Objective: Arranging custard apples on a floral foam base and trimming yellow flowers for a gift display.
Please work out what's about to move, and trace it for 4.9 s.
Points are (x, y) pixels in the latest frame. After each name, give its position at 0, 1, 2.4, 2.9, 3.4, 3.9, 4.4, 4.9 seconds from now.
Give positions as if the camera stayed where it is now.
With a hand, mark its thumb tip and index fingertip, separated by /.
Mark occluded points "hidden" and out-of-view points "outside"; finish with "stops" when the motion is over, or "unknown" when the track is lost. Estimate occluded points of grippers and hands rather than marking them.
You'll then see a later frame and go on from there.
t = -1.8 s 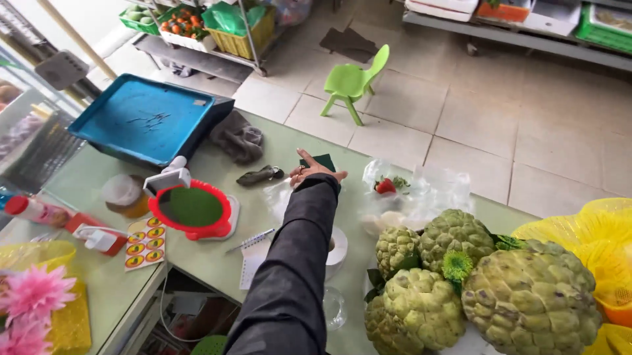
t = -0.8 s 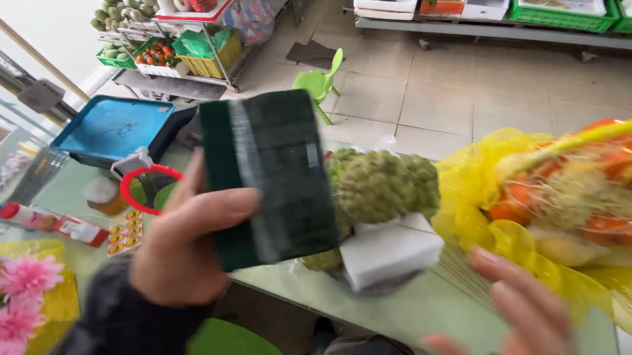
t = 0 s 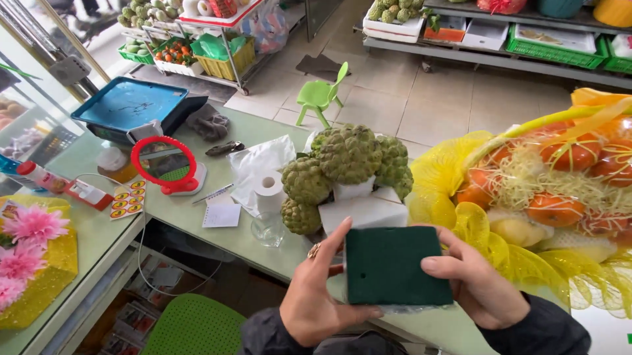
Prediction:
dark green floral foam block: (397, 266) (370, 212) (366, 210) (364, 210) stops
left hand: (380, 307)/(346, 216) (366, 244)/(326, 193) (357, 240)/(329, 188) (357, 241)/(327, 188) (350, 241)/(322, 190) (350, 240)/(321, 189) (352, 241)/(317, 187) (361, 243)/(336, 196)
right hand: (426, 255)/(410, 230) (393, 202)/(398, 186) (352, 165)/(358, 123) (403, 217)/(418, 165) (381, 244)/(395, 211) (380, 243)/(395, 212) (376, 239)/(394, 213) (345, 184)/(346, 131)

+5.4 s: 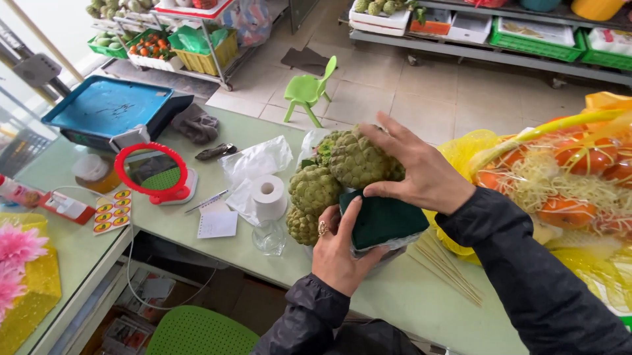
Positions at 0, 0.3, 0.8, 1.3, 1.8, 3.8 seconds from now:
left hand: (383, 249)/(358, 201) (363, 233)/(337, 196) (336, 133)/(365, 123) (356, 159)/(370, 122) (347, 144)/(356, 102) (339, 148)/(385, 131)
right hand: (368, 194)/(367, 123) (452, 256)/(456, 215) (444, 278)/(450, 262) (451, 292)/(465, 283) (451, 290)/(461, 276) unknown

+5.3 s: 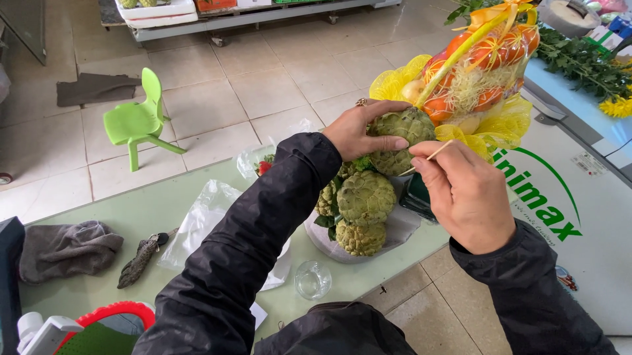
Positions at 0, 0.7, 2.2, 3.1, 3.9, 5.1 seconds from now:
bamboo skewer: (427, 159) (421, 179) (398, 179) (401, 180) (398, 190) (403, 185)
right hand: (419, 159)/(420, 154) (404, 177)/(403, 169) (405, 183)/(409, 182) (408, 180)/(416, 183) (395, 205)/(403, 214) (401, 203)/(402, 192)

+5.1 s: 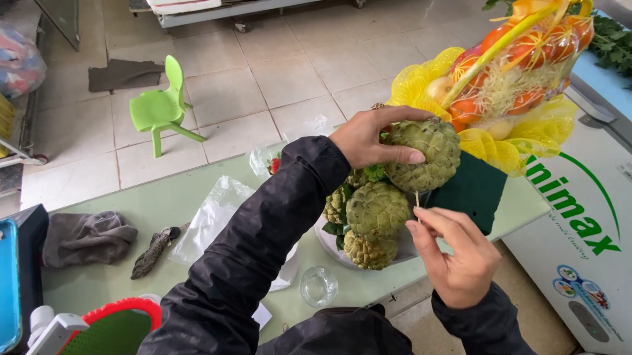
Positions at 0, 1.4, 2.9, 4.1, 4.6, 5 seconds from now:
bamboo skewer: (418, 205) (427, 246) hidden hidden (507, 192) (507, 192)
bamboo skewer: hidden hidden hidden (508, 200) (561, 81) (521, 92)
left hand: (419, 159)/(431, 118) (420, 160)/(432, 116) (480, 155)/(436, 123) (507, 229)/(455, 222) (484, 206)/(437, 214) (485, 204)/(432, 217)
right hand: (415, 224)/(417, 212) (432, 272)/(434, 261) (456, 208)/(457, 198) (522, 202)/(495, 192) (594, 73)/(580, 78) (550, 86)/(535, 95)

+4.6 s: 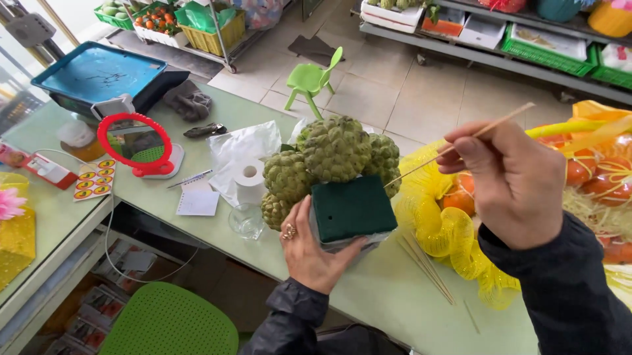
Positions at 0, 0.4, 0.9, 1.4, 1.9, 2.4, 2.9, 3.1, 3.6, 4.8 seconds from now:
bamboo skewer: (458, 146) (412, 133) (400, 135) (386, 165) (380, 167) (375, 178) (373, 181) stops
left hand: (362, 239)/(308, 199) (366, 240)/(306, 200) (367, 241)/(303, 200) (368, 239)/(303, 199) (368, 239)/(303, 200) (368, 240)/(306, 199) (368, 238)/(309, 200) (368, 239)/(308, 200) (335, 259)/(283, 223) (398, 346)/(401, 324)
right hand: (465, 140)/(456, 141) (412, 125)/(407, 132) (398, 130)/(397, 140) (379, 172)/(380, 161) (389, 154)/(395, 147) (377, 177)/(380, 175) (376, 189)/(375, 184) (375, 189)/(375, 184) (432, 294)/(426, 283) outside

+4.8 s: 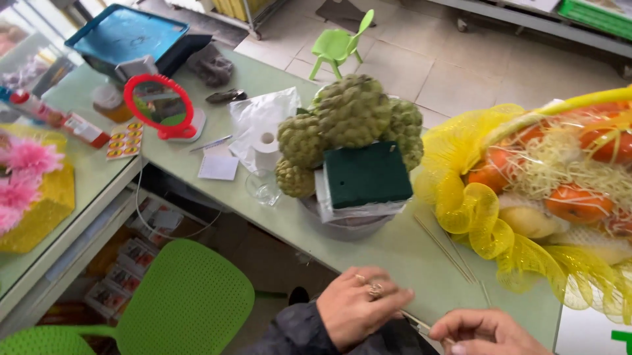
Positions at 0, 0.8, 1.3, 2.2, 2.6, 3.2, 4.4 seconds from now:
bamboo skewer: (425, 326) (457, 106) (414, 114) (379, 154) (380, 159) (373, 158) (351, 156)
left hand: (404, 314)/(410, 294) (295, 171)/(293, 138) (286, 167)/(285, 144) (295, 166)/(279, 136) (296, 172)/(280, 143) (286, 184)/(268, 154) (328, 264)/(322, 246)
right hand: (451, 348)/(434, 337) (493, 29)/(484, 28) (410, 40)/(418, 39) (362, 144)/(360, 144) (360, 155)/(363, 155) (356, 157)/(362, 165) (443, 255)/(448, 258)

